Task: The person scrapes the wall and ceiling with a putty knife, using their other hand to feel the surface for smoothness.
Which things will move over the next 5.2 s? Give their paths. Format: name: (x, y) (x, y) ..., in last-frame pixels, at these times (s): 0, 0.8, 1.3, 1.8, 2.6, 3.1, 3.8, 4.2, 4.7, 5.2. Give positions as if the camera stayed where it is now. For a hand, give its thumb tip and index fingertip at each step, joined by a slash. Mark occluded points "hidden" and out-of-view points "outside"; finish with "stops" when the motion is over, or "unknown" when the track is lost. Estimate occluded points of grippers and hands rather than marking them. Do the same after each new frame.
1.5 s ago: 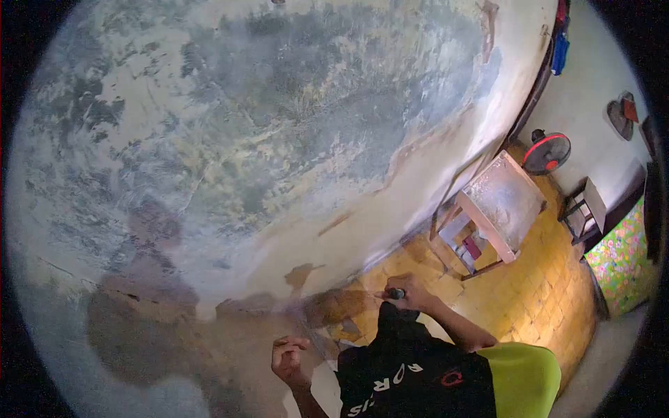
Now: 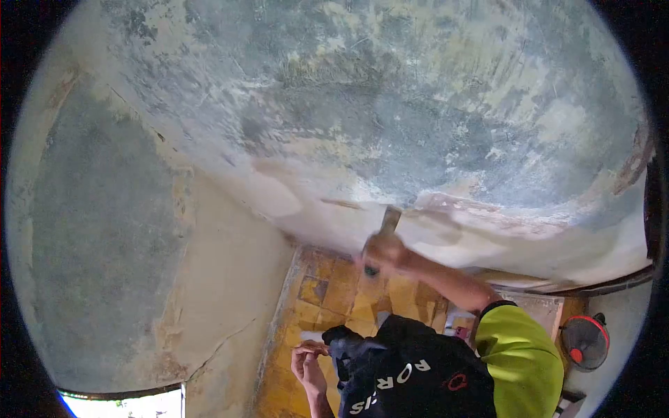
metal putty knife with dark handle: (383, 240) (375, 249) (344, 295) (376, 290) (429, 254) (430, 243) (425, 230) (422, 242) (402, 238) (399, 232)
left hand: (310, 352)/(314, 351) (298, 370)/(303, 368) (257, 343)/(274, 338) (237, 282)/(250, 284) (367, 282)/(368, 275) (381, 279)/(382, 273) (376, 287)/(378, 285) (368, 304)/(369, 302) (346, 313)/(347, 311) (332, 316)/(333, 315)
right hand: (356, 262)/(363, 262) (352, 267)/(371, 270) (334, 303)/(340, 293) (357, 277)/(369, 289) (398, 260)/(417, 265) (408, 265)/(428, 269) (407, 231)/(417, 234) (398, 258)/(413, 265) (373, 258)/(386, 261) (371, 240)/(377, 239)

